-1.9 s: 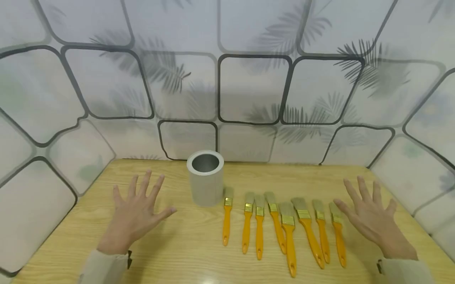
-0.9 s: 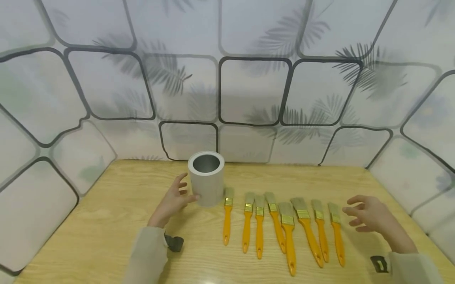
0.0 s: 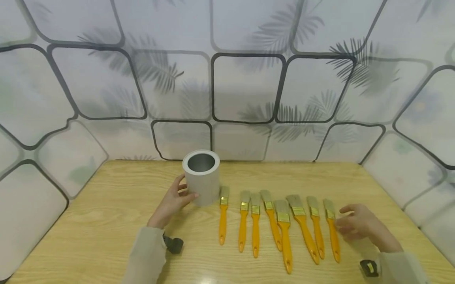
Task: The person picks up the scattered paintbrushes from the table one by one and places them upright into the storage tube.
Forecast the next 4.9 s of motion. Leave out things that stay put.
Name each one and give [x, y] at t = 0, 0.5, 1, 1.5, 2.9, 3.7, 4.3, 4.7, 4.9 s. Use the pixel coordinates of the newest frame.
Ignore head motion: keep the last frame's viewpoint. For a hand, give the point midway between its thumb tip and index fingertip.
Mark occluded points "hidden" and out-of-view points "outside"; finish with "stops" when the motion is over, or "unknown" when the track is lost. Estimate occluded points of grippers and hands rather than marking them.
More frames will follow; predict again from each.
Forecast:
narrow orange-handled paintbrush: [332, 228] [333, 228] [330, 229] [329, 230] [313, 182] [299, 171] [281, 163] [273, 156] [270, 153]
right hand: [338, 216] [333, 222] [331, 222] [329, 221] [314, 177] [304, 168] [286, 160] [280, 153] [275, 150]

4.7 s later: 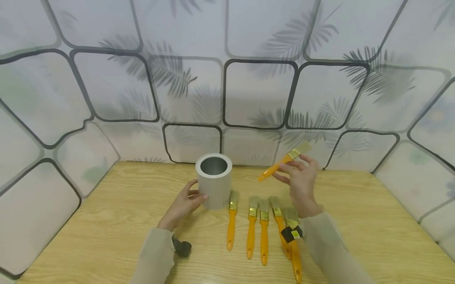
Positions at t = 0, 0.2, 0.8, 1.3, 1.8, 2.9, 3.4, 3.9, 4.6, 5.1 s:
narrow orange-handled paintbrush: [283, 162] [280, 158] [268, 153] [257, 148] [245, 149] [207, 169] stops
right hand: [290, 159] [285, 156] [272, 151] [259, 146] [247, 146] [267, 159] [290, 170] [312, 182] [330, 200] [331, 212]

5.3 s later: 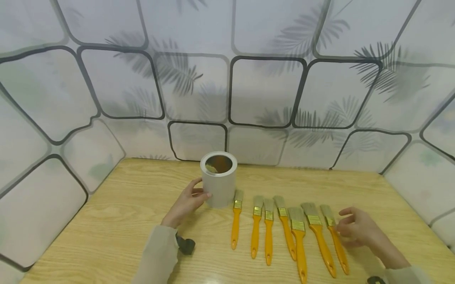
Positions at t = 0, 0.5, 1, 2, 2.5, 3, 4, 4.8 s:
narrow orange-handled paintbrush: [335, 237] [336, 238] [336, 237] [332, 224] [327, 211] [319, 200] [300, 180] [280, 163]
right hand: [337, 220] [334, 229] [333, 228] [333, 213] [330, 202] [321, 194] [305, 174] [286, 161]

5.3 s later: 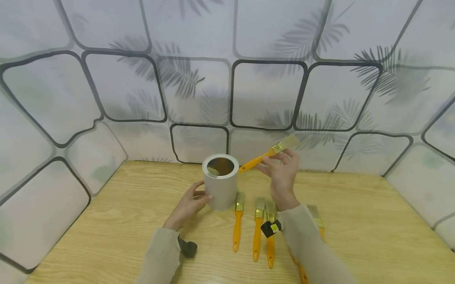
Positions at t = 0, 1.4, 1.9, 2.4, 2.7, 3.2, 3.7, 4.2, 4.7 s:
narrow orange-handled paintbrush: [268, 155] [214, 164] stops
wide orange-handled paintbrush: [318, 223] [318, 223] [318, 223] [318, 223] [318, 223] [318, 223] [318, 223] [320, 236] [317, 236]
right hand: [273, 152] [270, 161] [299, 177] [319, 192] [326, 201] [328, 219] [324, 225] [321, 230] [319, 227]

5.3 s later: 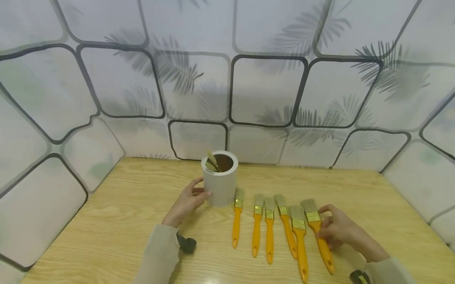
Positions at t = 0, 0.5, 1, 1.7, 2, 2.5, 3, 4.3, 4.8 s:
wide orange-handled paintbrush: [318, 233] [321, 218] [314, 206] [307, 190] [303, 185] [292, 173] [283, 163] [247, 145] [219, 160]
right hand: [318, 222] [323, 207] [317, 197] [310, 184] [306, 180] [296, 168] [285, 161] [248, 144] [240, 147]

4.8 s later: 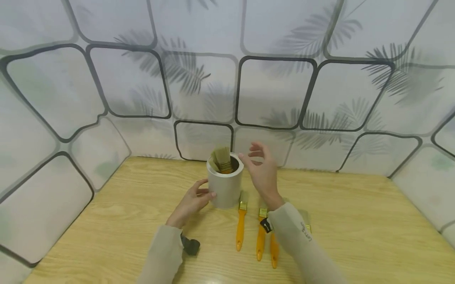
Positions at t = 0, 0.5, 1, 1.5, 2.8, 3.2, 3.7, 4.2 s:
wide orange-handled paintbrush: [306, 222] [306, 222] [306, 222] [306, 222] [306, 222] [306, 222] [307, 246] [310, 244]
right hand: [246, 148] [270, 160] [285, 172] [298, 183] [313, 218] [311, 225] [306, 235] [307, 233]

